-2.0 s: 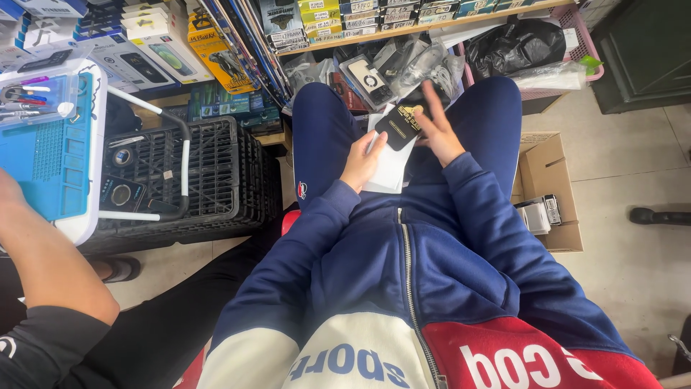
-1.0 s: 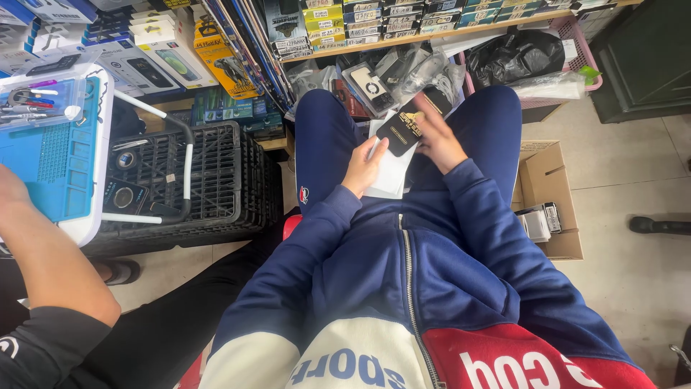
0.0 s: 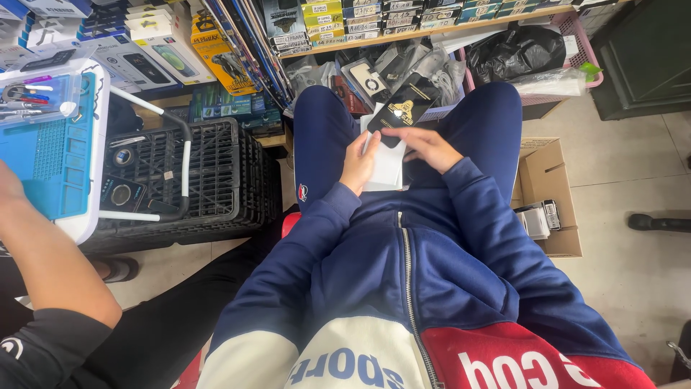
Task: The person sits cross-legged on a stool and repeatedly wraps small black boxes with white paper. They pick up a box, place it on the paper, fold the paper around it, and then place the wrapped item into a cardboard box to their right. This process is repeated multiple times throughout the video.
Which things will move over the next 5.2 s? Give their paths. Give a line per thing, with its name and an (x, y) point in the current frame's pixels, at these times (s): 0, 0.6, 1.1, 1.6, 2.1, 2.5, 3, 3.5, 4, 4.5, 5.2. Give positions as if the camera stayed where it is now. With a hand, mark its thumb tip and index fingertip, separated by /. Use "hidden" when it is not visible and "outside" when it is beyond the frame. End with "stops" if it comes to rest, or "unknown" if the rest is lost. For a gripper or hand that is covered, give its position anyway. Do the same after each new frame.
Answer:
black screen protector with gold logo: (404, 109) (401, 104) (409, 115) (407, 113) (413, 115) (412, 121) (416, 122) (414, 119) stops
left hand: (383, 133)/(385, 131) (378, 131)/(379, 127) (388, 134)/(387, 132) (382, 136)/(383, 134) (385, 140)/(389, 140) (388, 139)/(389, 141) (393, 138)/(397, 143) (388, 141)/(390, 142) (386, 139)/(389, 139) (386, 135)/(392, 135) (382, 138)/(387, 142)
right hand: (399, 132)/(387, 128) (393, 142)/(382, 137) (431, 105)/(444, 82) (414, 115)/(410, 97) (391, 143)/(380, 127) (416, 116)/(421, 89) (428, 109)/(441, 85) (411, 118)/(410, 99) (393, 136)/(384, 123) (388, 145)/(380, 127) (401, 128)/(392, 121)

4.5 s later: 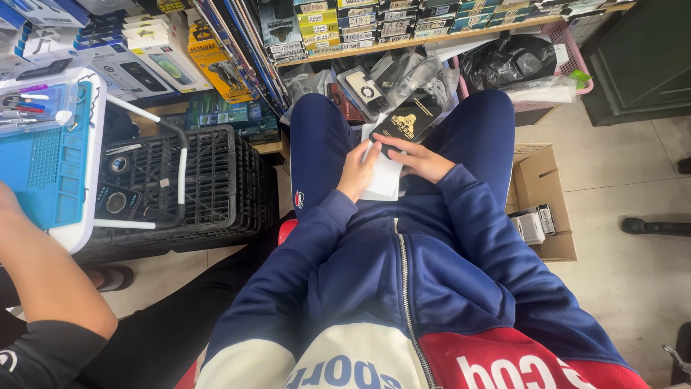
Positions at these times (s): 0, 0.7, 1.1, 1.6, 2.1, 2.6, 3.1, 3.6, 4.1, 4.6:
black screen protector with gold logo: (406, 121) (405, 123) (400, 119) (401, 119) (394, 112) (404, 120) (406, 123) stops
left hand: (382, 143)/(387, 142) (378, 146)/(382, 149) (376, 141)/(377, 140) (379, 140)/(379, 137) (372, 136)/(372, 134) (381, 141)/(382, 143) (379, 145)/(383, 146) (380, 146)/(386, 150) (385, 144)/(389, 151) (386, 143)/(389, 146)
right hand: (383, 153)/(375, 134) (396, 136)/(387, 129) (400, 131)/(397, 112) (421, 118)/(430, 95) (389, 153)/(378, 147) (425, 113)/(430, 94) (391, 142)/(382, 132) (384, 151)/(377, 130) (411, 124)/(423, 94) (424, 116)/(435, 94)

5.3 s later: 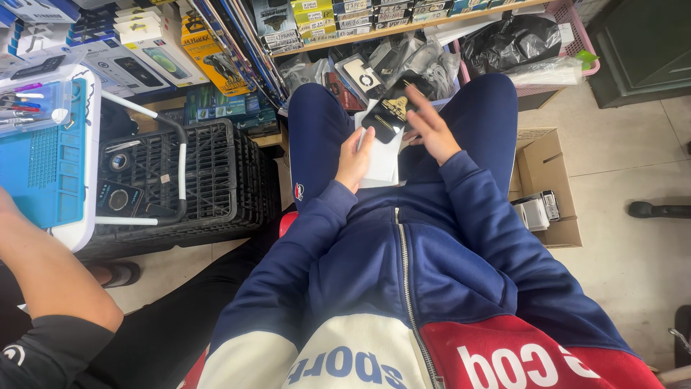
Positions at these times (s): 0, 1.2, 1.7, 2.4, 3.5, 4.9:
black screen protector with gold logo: (397, 107) (402, 109) (406, 117) (406, 112) (432, 92) hidden
left hand: (370, 129)/(368, 128) (377, 134)/(379, 131) (382, 136)/(386, 138) (382, 133)/(384, 138) (389, 135)/(389, 139) (380, 131)/(386, 136)
right hand: (409, 110)/(409, 87) (385, 144)/(373, 126) (406, 113)/(409, 88) (427, 100)/(433, 88) (443, 90)/(437, 93) (395, 131)/(397, 125)

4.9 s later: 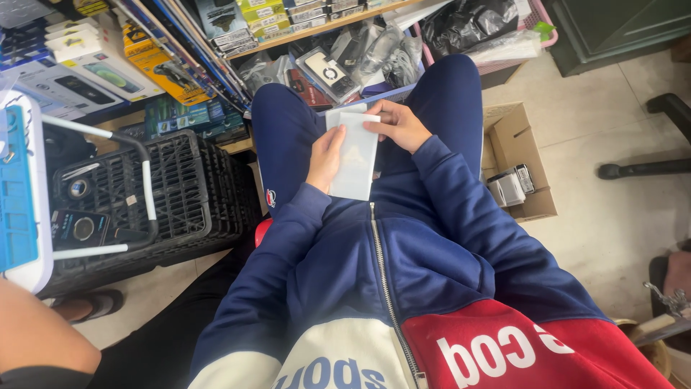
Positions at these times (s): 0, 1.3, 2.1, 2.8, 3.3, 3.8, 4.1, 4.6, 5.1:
black screen protector with gold logo: hidden hidden hidden hidden hidden hidden (383, 109) (415, 76) (373, 105)
left hand: (347, 126)/(355, 131) (348, 131)/(361, 131) (350, 132)/(362, 131) (352, 138)/(350, 122) (353, 131)/(355, 130) (359, 138)/(360, 144) (360, 137)/(361, 145) (349, 132)/(354, 135) (348, 128)/(355, 132)
right hand: (364, 124)/(365, 118) (530, 191)/(533, 194) (525, 177)/(534, 171) (370, 113)/(371, 101) (376, 98)/(372, 100) (372, 107)/(372, 112) (402, 85)/(398, 96) (437, 70)/(427, 74) (390, 91)/(405, 72)

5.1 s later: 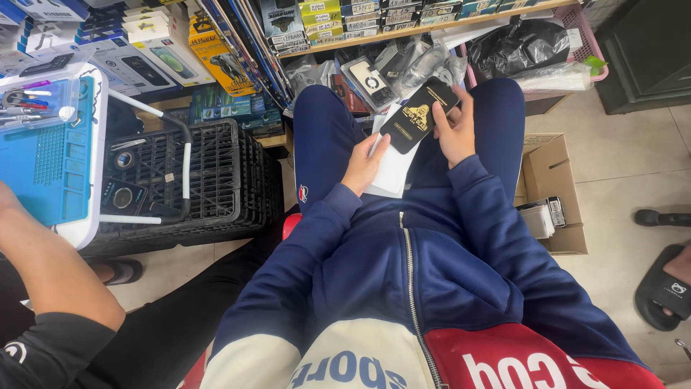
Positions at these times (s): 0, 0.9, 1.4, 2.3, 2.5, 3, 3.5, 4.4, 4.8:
black screen protector with gold logo: (419, 116) (411, 114) (413, 116) (409, 111) (410, 112) (405, 107) (399, 104) (411, 111) (416, 121)
left hand: (393, 134)/(397, 139) (384, 135)/(388, 133) (390, 134)/(394, 131) (385, 131)/(388, 129) (381, 132)/(390, 137) (380, 128)/(383, 127) (373, 132)/(374, 129) (383, 134)/(388, 133) (392, 135)/(398, 137)
right hand: (437, 104)/(454, 87) (399, 133)/(393, 114) (418, 114)/(420, 91) (415, 115)/(411, 97) (424, 111)/(437, 82) (418, 111)/(413, 96) (394, 146)/(382, 140) (397, 137)/(385, 126) (419, 113)/(425, 89)

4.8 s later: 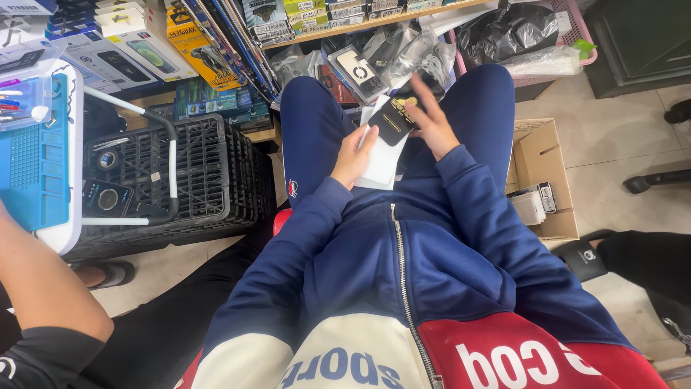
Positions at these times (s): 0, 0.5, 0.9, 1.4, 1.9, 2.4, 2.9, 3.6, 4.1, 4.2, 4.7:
black screen protector with gold logo: (403, 111) (403, 112) (401, 106) (395, 101) (393, 100) (393, 99) (385, 91) (396, 96) (410, 93) (412, 85) (407, 73)
white paper sleeves: (379, 153) (379, 154) (378, 152) (374, 148) (375, 147) (375, 148) (372, 149) (376, 148) (384, 149) (387, 145) (386, 127)
left hand: (380, 126)/(385, 128) (380, 127)/(385, 126) (373, 127)/(378, 124) (368, 127)/(371, 124) (366, 122)/(372, 124) (372, 119)/(374, 117) (361, 121)/(366, 119) (370, 120)/(377, 120) (375, 126)/(381, 128) (377, 121)/(383, 123) (380, 104)/(387, 105)
right hand: (406, 103)/(411, 78) (413, 99)/(421, 73) (378, 138)/(368, 120) (382, 131)/(374, 109) (405, 105)/(405, 79) (414, 92)/(418, 69) (382, 130)/(371, 125) (387, 119)/(377, 102) (413, 84)/(425, 47) (410, 78)/(430, 39) (410, 73)/(420, 41)

